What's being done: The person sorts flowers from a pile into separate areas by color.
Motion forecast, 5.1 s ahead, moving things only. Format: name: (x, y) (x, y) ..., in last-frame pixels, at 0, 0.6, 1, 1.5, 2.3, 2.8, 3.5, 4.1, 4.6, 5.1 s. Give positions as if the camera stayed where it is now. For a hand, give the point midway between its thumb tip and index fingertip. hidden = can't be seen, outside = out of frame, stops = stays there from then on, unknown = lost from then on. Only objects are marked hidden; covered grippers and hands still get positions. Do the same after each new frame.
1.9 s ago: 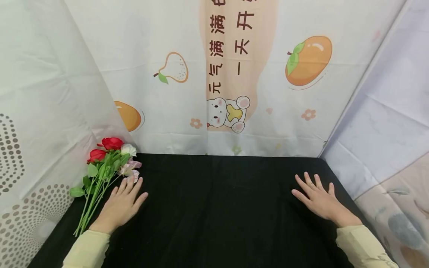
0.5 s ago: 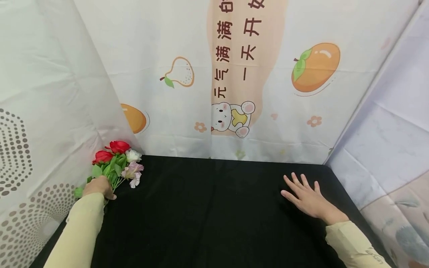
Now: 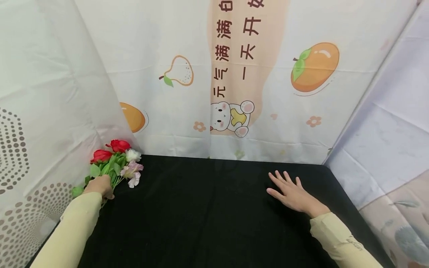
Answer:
white rose: (122, 170) (121, 173) (132, 167) (175, 163) (203, 159) (209, 161) (216, 162) (275, 167) (303, 176) (311, 183)
left hand: (112, 196) (118, 190) (138, 179) (177, 180) (207, 182) (212, 185) (215, 185) (170, 191) (128, 193) (107, 194)
right hand: (274, 183) (252, 181) (233, 185) (212, 197) (210, 208) (210, 213) (216, 210) (279, 207) (310, 210) (321, 213)

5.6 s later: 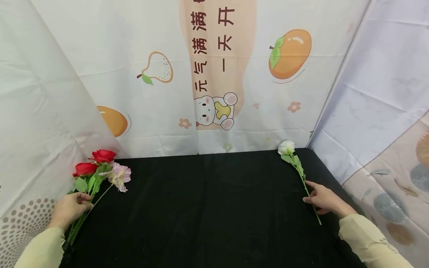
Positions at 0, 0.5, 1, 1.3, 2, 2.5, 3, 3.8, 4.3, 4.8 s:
red rose: (93, 185) (93, 186) (96, 187) (93, 187) (94, 176) (126, 177) (159, 172) (204, 169) (215, 168) (216, 168)
left hand: (91, 204) (91, 205) (92, 202) (88, 197) (98, 181) (131, 182) (164, 180) (210, 178) (220, 178) (222, 178)
right hand: (311, 191) (310, 189) (312, 189) (311, 189) (292, 189) (276, 197) (265, 202) (227, 206) (220, 210) (219, 212)

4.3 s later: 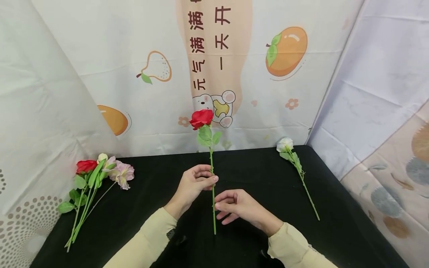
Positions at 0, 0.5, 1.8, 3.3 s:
red rose: (212, 164) (213, 164) (230, 167) (265, 173)
left hand: (218, 174) (220, 174) (213, 189) (103, 203)
right hand: (219, 205) (217, 208) (235, 205) (271, 197)

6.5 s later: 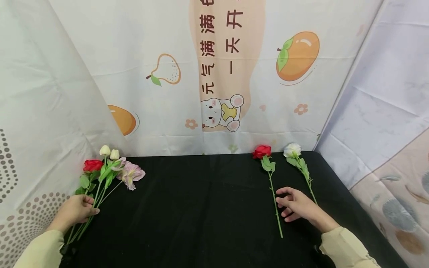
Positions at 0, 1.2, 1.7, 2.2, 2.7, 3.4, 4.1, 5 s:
white tulip: (99, 185) (156, 163) (180, 160) (198, 159) (208, 161) (214, 167) (218, 171) (230, 176)
left hand: (97, 209) (161, 193) (186, 188) (204, 182) (216, 185) (220, 185) (223, 187) (210, 195)
right hand: (281, 198) (259, 197) (247, 200) (234, 208) (217, 217) (218, 217) (221, 217) (235, 214)

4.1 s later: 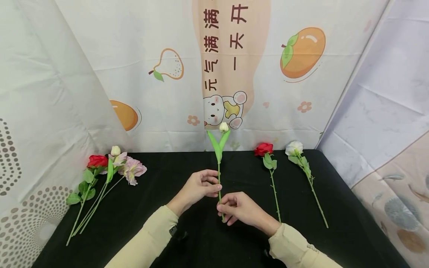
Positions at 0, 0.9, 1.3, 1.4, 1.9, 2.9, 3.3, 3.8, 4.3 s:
white tulip: (219, 166) (231, 171) (235, 172) (236, 172) (238, 176) (237, 181) (232, 183) stops
left hand: (224, 182) (211, 189) (197, 193) (194, 194) (175, 196) (148, 199) (137, 199) (123, 197) (115, 194)
right hand: (222, 211) (235, 209) (240, 208) (242, 207) (246, 210) (244, 209) stops

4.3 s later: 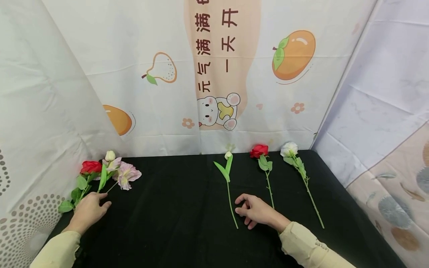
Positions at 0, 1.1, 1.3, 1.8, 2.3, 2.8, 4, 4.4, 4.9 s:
pink iris: (115, 185) (114, 186) (115, 184) (142, 184) (165, 183) (178, 178) (183, 181) (182, 181) (186, 181)
left hand: (108, 200) (110, 194) (119, 189) (148, 183) (170, 182) (184, 176) (188, 178) (187, 176) (179, 178)
right hand: (239, 209) (236, 205) (233, 204) (224, 203) (206, 206) (190, 205) (186, 207) (185, 206) (188, 203)

